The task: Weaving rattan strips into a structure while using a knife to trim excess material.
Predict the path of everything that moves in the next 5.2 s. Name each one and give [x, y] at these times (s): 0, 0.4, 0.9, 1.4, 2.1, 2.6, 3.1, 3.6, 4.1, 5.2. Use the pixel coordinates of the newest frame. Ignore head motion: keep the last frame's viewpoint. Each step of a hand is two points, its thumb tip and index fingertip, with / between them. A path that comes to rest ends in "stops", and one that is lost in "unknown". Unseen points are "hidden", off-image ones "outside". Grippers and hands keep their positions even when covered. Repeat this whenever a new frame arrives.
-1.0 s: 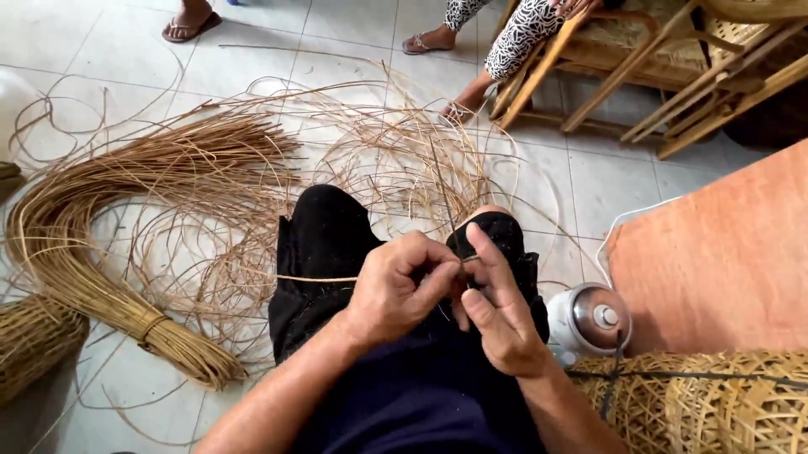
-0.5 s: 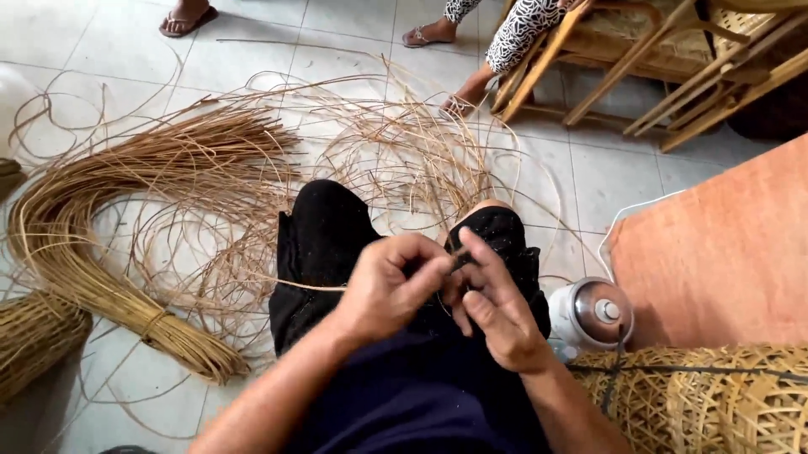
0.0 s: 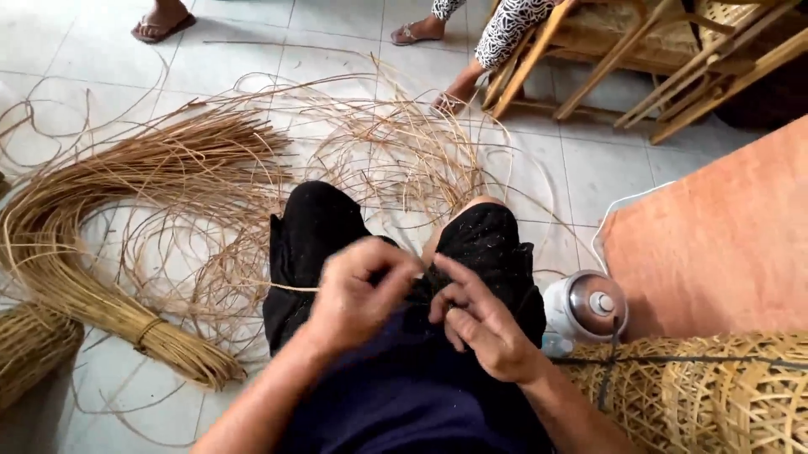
metal-bladed knife: [439, 282] [472, 312] [482, 335] stops
long thin rattan strip: [303, 289] [264, 288] [312, 243] [314, 252] [323, 231] [328, 221] [316, 251] [304, 300] [306, 287] [311, 280]
left hand: [418, 280]/[417, 280] [388, 256]/[391, 249] [467, 283]/[470, 274] [468, 293]/[467, 284] [451, 312]/[455, 296] [450, 313]/[450, 296] [446, 315]/[446, 299] [440, 305]/[445, 293] [448, 306]/[451, 292] [450, 306]/[440, 302]
right hand: [452, 320]/[440, 263] [500, 351]/[493, 315] [514, 283]/[483, 278] [509, 298]/[494, 299] [479, 305]/[477, 313] [470, 306]/[471, 313] [467, 313]/[464, 309] [462, 297]/[466, 283] [463, 294]/[453, 283] [455, 290]/[464, 304]

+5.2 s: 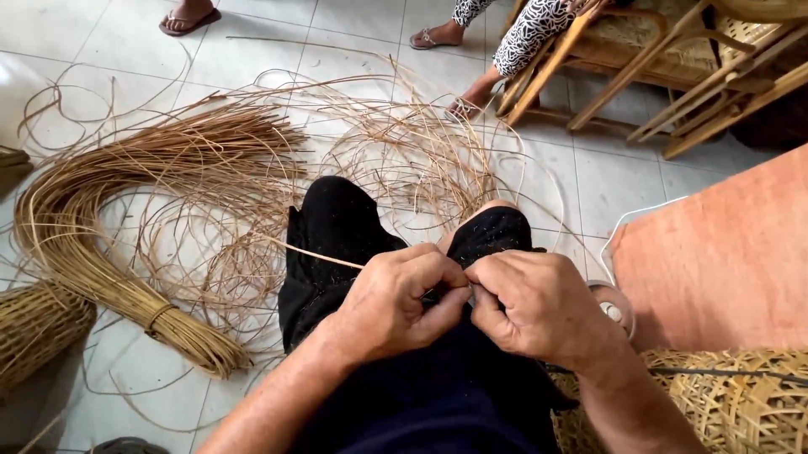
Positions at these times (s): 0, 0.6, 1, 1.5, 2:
long thin rattan strip: [331, 260] [334, 270] [314, 263] [338, 208] [347, 231]
left hand: [466, 294]/[457, 290] [462, 314]/[457, 315] [436, 270]/[448, 264] [474, 264]/[471, 259] [463, 306]/[460, 282]
right hand: [471, 278]/[480, 293] [495, 304]/[490, 318] [529, 262]/[519, 265] [501, 275]/[498, 287] [484, 300]/[481, 307]

